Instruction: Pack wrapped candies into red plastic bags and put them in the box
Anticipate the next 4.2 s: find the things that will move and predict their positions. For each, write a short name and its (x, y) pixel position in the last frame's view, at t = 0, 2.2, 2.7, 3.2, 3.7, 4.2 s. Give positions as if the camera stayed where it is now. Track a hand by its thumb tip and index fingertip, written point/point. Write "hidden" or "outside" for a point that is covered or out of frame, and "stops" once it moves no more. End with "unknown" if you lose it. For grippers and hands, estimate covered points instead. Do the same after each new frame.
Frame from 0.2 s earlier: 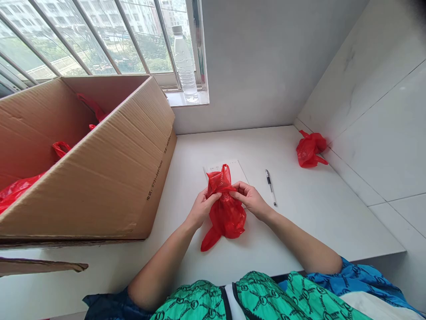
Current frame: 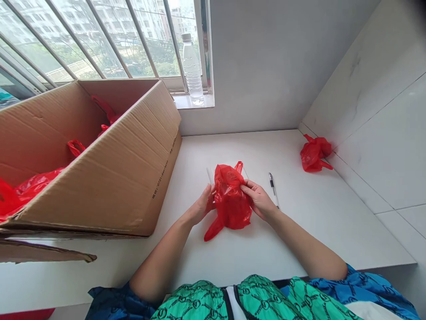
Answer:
red plastic bag: (315, 154) (315, 154) (315, 154) (291, 145) (237, 183) (234, 179)
right hand: (241, 185)/(237, 185) (232, 200)/(227, 204) (297, 146)/(295, 145) (296, 147)/(290, 147) (246, 195)/(241, 180) (259, 176)/(260, 180)

